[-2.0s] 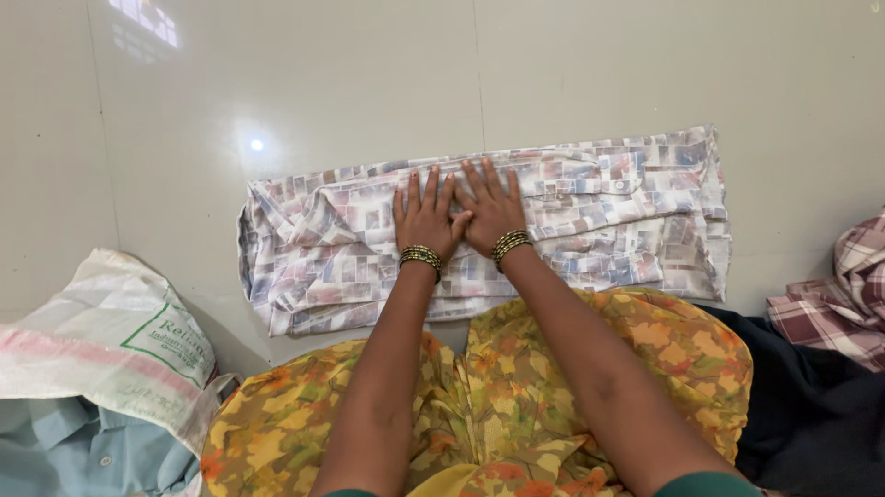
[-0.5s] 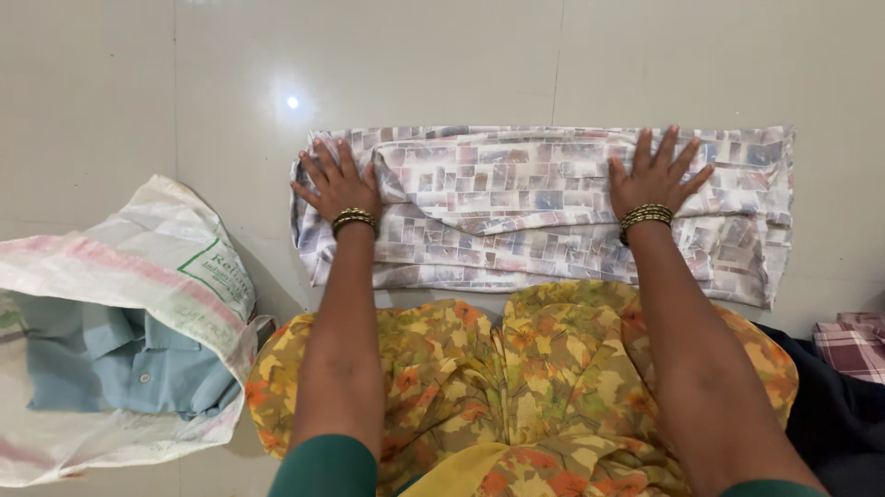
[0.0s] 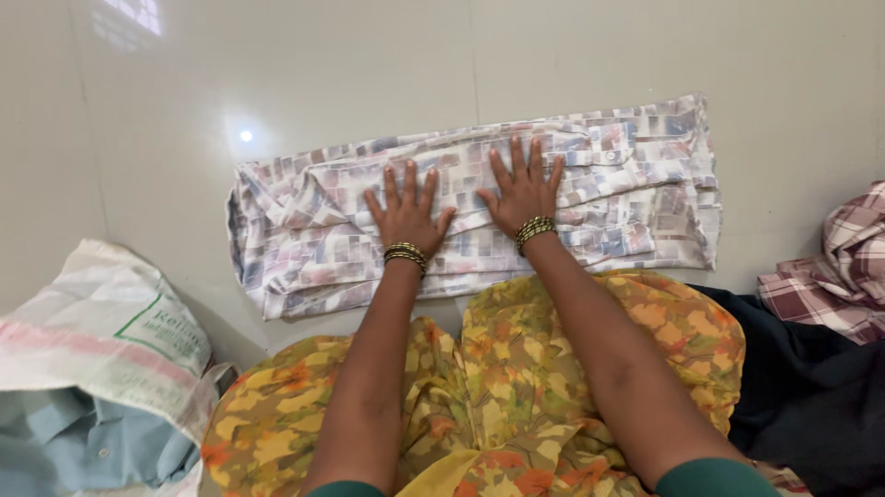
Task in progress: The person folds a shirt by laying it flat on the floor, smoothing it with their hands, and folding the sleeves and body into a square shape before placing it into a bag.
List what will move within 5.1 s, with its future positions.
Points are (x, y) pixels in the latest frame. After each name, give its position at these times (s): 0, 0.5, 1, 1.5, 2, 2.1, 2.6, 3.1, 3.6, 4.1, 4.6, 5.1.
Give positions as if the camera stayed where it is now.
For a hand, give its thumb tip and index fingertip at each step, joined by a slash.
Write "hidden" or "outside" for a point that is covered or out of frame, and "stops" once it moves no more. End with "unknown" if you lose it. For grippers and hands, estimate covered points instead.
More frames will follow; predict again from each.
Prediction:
white patterned shirt: (474, 207) (474, 207) (474, 207) (474, 207) (474, 207) (474, 207) (474, 207) (459, 209) (473, 211) (398, 225) (399, 224) (413, 232)
left hand: (453, 209)/(432, 171) (384, 197)/(351, 164) (445, 235)/(428, 204) (367, 226)/(324, 222) (434, 199)/(416, 164) (418, 200)/(392, 165) (367, 199)/(341, 171) (412, 233)/(398, 198) (425, 219)/(418, 199) (412, 199)/(421, 199) (429, 210)/(399, 203) (437, 218)/(427, 223)
right hand: (482, 188)/(496, 149) (601, 144)/(635, 113) (503, 210)/(518, 180) (547, 205)/(575, 175) (436, 202)/(437, 170) (445, 197)/(451, 162) (625, 158)/(668, 140) (613, 165)/(646, 177) (613, 158)/(635, 158) (440, 248)/(448, 225) (539, 242)/(567, 213) (560, 231)/(582, 198)

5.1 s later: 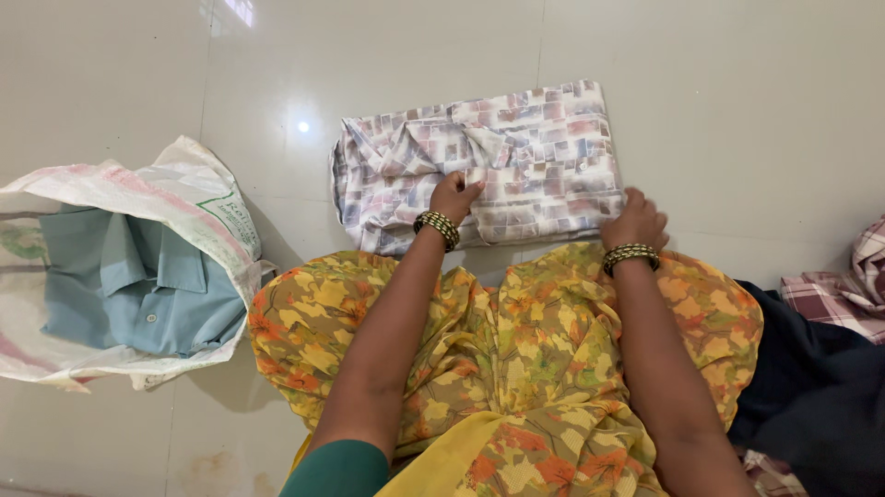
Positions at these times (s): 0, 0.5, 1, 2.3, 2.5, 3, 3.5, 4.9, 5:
white patterned shirt: (477, 171) (476, 171) (480, 163) (479, 146) (480, 148) (483, 146) stops
left hand: (483, 187)/(472, 192) (479, 191)/(478, 187) (488, 173)/(510, 182) (483, 172)/(481, 162) (481, 168)/(477, 156) (475, 167)/(472, 169) (484, 170)/(493, 172) (489, 162)/(483, 150) (488, 165)/(482, 147)
right hand: (601, 221)/(628, 192) (539, 215)/(538, 208) (548, 204)/(545, 201) (498, 219)/(506, 183) (502, 217)/(505, 191) (498, 227)/(496, 196) (503, 222)/(496, 200) (496, 237)/(481, 218) (495, 241)/(477, 225)

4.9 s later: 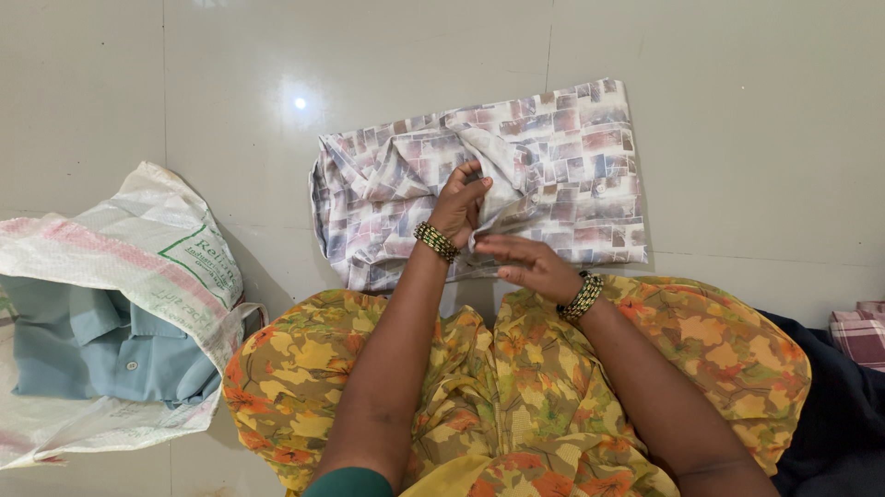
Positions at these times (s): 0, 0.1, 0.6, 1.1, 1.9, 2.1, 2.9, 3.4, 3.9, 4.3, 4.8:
left hand: (488, 180)/(482, 164) (488, 184)/(480, 160) (485, 193)/(472, 159) (488, 177)/(487, 161) (471, 183)/(483, 176) (463, 202)/(481, 192) (443, 177)/(450, 178) (481, 244)/(458, 238) (473, 251)/(460, 242) (467, 235)/(467, 231) (454, 252)/(439, 239)
right hand: (500, 271)/(482, 248) (498, 276)/(479, 257) (498, 264)/(483, 239) (496, 264)/(487, 243) (502, 250)/(496, 235) (503, 243)/(497, 228) (473, 212)/(462, 191) (540, 230)/(530, 215) (617, 247)/(620, 228) (625, 244)/(644, 231) (637, 250)/(655, 223)

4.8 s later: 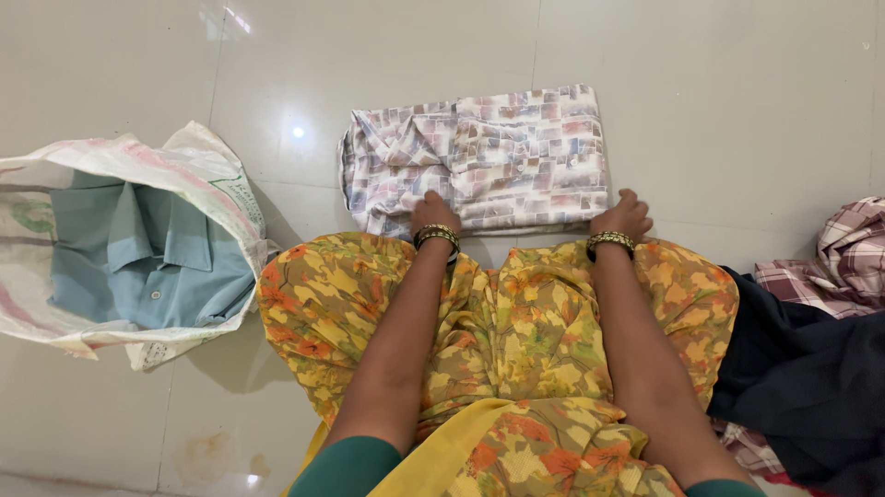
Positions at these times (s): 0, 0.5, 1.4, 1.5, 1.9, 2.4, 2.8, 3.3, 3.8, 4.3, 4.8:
white patterned shirt: (476, 164) (464, 164) (472, 176) (472, 176) (472, 176) (516, 168) (514, 156) (448, 168) (504, 175) (495, 197) (494, 197)
left hand: (452, 214)/(439, 203) (500, 213)/(506, 183) (506, 154)/(503, 125) (501, 161)/(489, 132) (449, 167)/(428, 135) (414, 181)/(381, 159) (404, 180)/(389, 178) (405, 183)/(371, 176) (475, 227)/(471, 217) (488, 259)/(477, 245) (489, 192)/(493, 165)
right hand: (607, 218)/(622, 195) (501, 219)/(502, 193) (505, 151)/(502, 132) (506, 151)/(513, 126) (594, 148)/(618, 139) (625, 176)/(633, 173) (592, 128)/(607, 117) (459, 245)/(461, 221) (556, 199)/(564, 178) (519, 261)/(503, 247) (511, 187)/(511, 163)

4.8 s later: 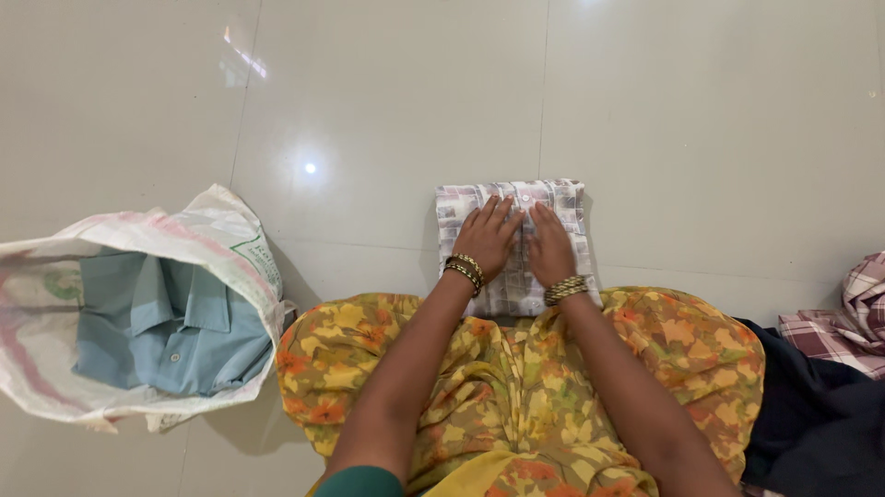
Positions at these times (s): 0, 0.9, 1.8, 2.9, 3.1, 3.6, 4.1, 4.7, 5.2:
white patterned shirt: (514, 246) (516, 214) (516, 214) (507, 226) (513, 232) (533, 257) (578, 236) (560, 219) (544, 196)
left hand: (508, 239)/(512, 213) (508, 215)/(499, 180) (505, 225)/(499, 193) (470, 241)/(439, 233) (480, 239)/(473, 240) (536, 243)/(534, 239) (451, 244)/(432, 242) (499, 239)/(496, 222) (506, 265)/(504, 242)
right hand: (529, 233)/(529, 210) (507, 201)/(525, 176) (538, 218)/(553, 193) (493, 312)/(497, 256) (507, 307)/(507, 251) (574, 251)/(581, 231) (620, 205)/(619, 179) (537, 282)/(570, 243) (583, 246)/(567, 221)

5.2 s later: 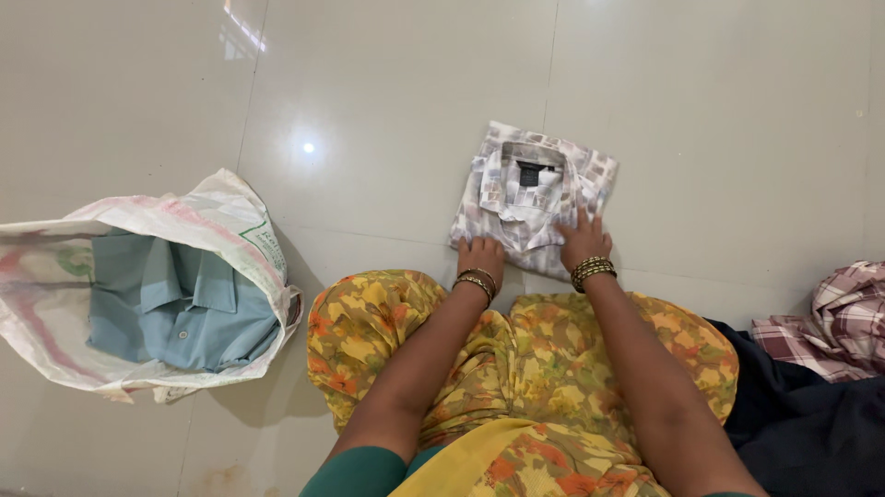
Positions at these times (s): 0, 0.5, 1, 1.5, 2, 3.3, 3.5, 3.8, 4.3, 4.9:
white patterned shirt: (532, 199) (527, 216) (524, 213) (529, 204) stops
left hand: (493, 263)/(493, 241) (507, 302)/(499, 275) (477, 242)/(480, 225) (500, 220)/(501, 216) (515, 223)/(514, 206) (525, 232)/(526, 227) stops
right hand: (568, 248)/(554, 224) (551, 286)/(545, 271) (569, 252)/(574, 239) (561, 247)/(567, 233) (547, 244)/(551, 227) (532, 238)/(536, 239) stops

